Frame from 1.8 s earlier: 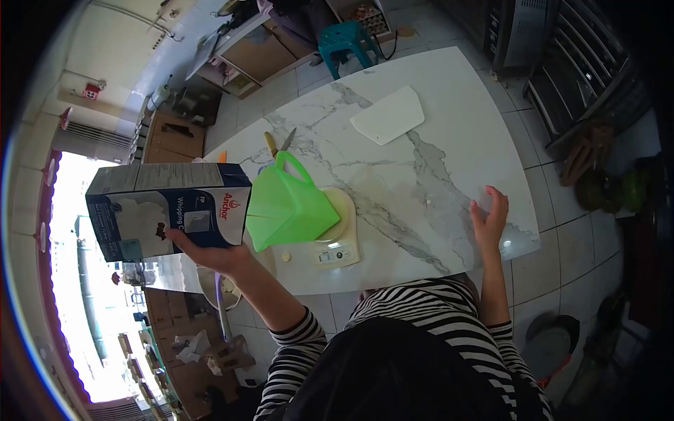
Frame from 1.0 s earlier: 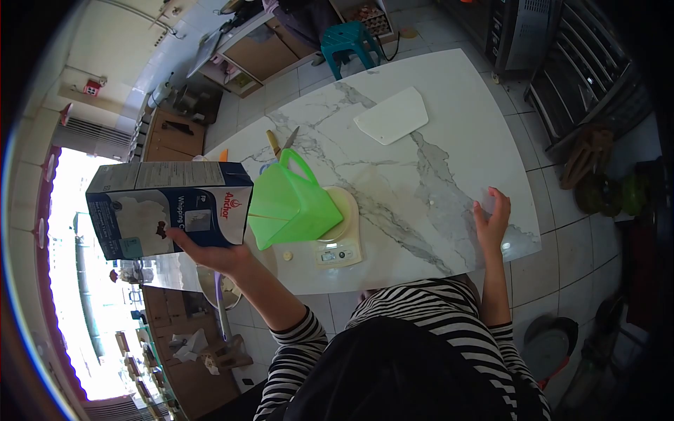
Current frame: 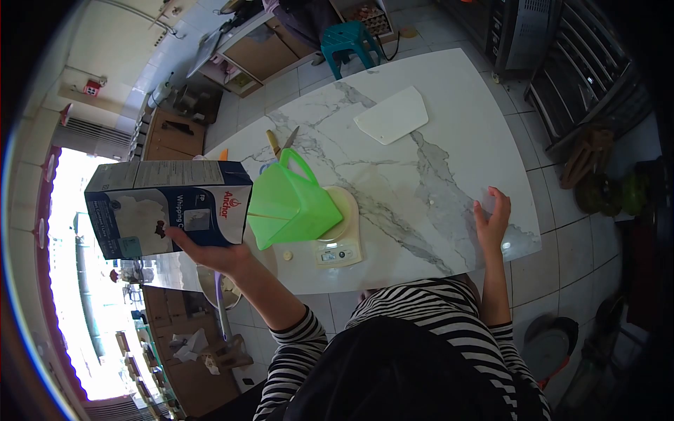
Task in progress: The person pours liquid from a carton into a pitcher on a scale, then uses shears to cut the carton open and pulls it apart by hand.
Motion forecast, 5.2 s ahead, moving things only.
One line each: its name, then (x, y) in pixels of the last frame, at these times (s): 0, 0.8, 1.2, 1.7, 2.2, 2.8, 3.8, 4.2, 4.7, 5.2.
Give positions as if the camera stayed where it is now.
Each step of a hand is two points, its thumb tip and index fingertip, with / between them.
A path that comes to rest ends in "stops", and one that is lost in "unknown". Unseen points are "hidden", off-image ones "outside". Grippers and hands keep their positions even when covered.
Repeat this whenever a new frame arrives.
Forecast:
blue and white Anchor whipping cream carton: hidden (168, 204) (176, 210) (190, 216) (191, 216) (189, 219) (196, 212) (194, 212) (188, 214) (196, 211)

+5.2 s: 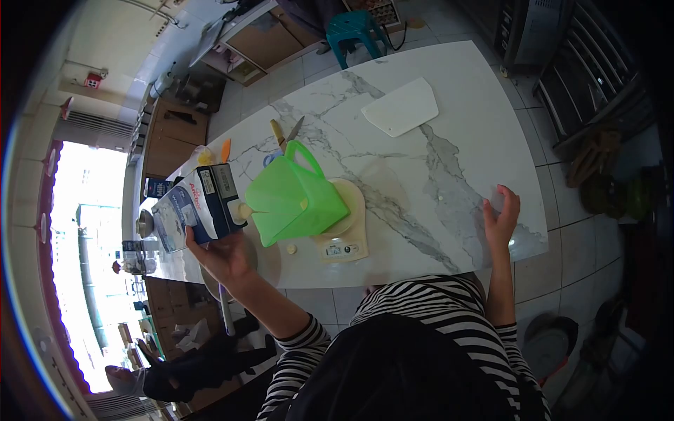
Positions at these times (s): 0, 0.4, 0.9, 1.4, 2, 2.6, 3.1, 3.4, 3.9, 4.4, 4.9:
blue and white Anchor whipping cream carton: (198, 207) (198, 209) (199, 207) (202, 207) (202, 208) (202, 208) (208, 207) (196, 216) (196, 215) (212, 208) (211, 208)
left hand: (188, 227)/(195, 207) (185, 230)/(194, 209) (186, 230)/(197, 208) (189, 229)/(197, 207) (189, 237)/(196, 213) (192, 232)/(200, 208) (193, 234)/(202, 209) (194, 233)/(196, 211) (195, 232)/(196, 212) (200, 231)/(209, 209) (199, 235)/(208, 210)

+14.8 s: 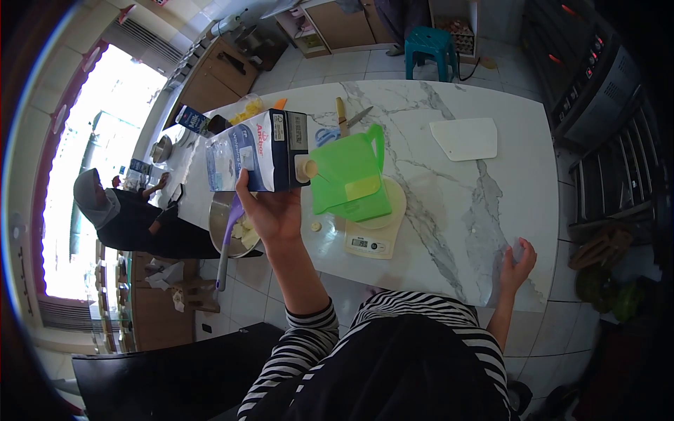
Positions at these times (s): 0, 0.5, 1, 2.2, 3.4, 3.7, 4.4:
blue and white Anchor whipping cream carton: (257, 153) (259, 153) (257, 152) (245, 152) (254, 144) (237, 143) (242, 139)
left hand: (242, 170)/(258, 148) (243, 170)/(261, 148) (244, 170)/(260, 148) (251, 168)/(254, 149) (230, 158)/(252, 142) (216, 158)/(238, 143) (221, 153)/(246, 138)

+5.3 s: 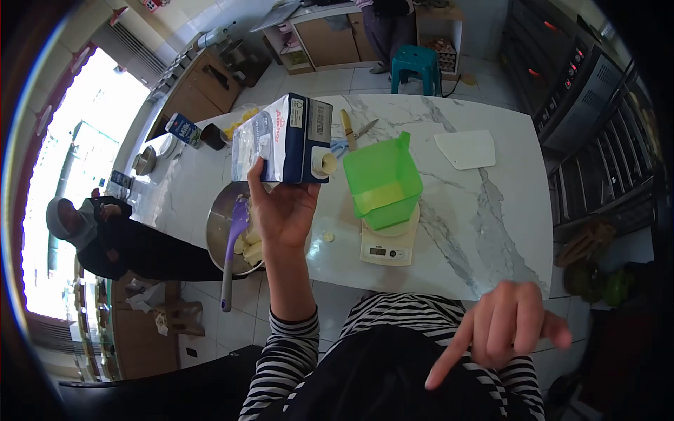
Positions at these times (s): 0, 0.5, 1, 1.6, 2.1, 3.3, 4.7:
blue and white Anchor whipping cream carton: (281, 141) (301, 135) (304, 127) (302, 123) (305, 119) (372, 70) (357, 53)
left hand: (258, 158)/(289, 144) (288, 147)/(306, 133) (305, 143)/(311, 125) (312, 140)/(309, 125) (323, 138)/(311, 121) (406, 157)/(352, 107) (362, 88)/(306, 60)
right hand: (571, 329)/(528, 353) (506, 245)/(504, 246) (501, 246)/(503, 246) (502, 246)/(503, 245) (501, 245)/(504, 244) (391, 169)/(436, 83) (376, 131)/(395, 61)

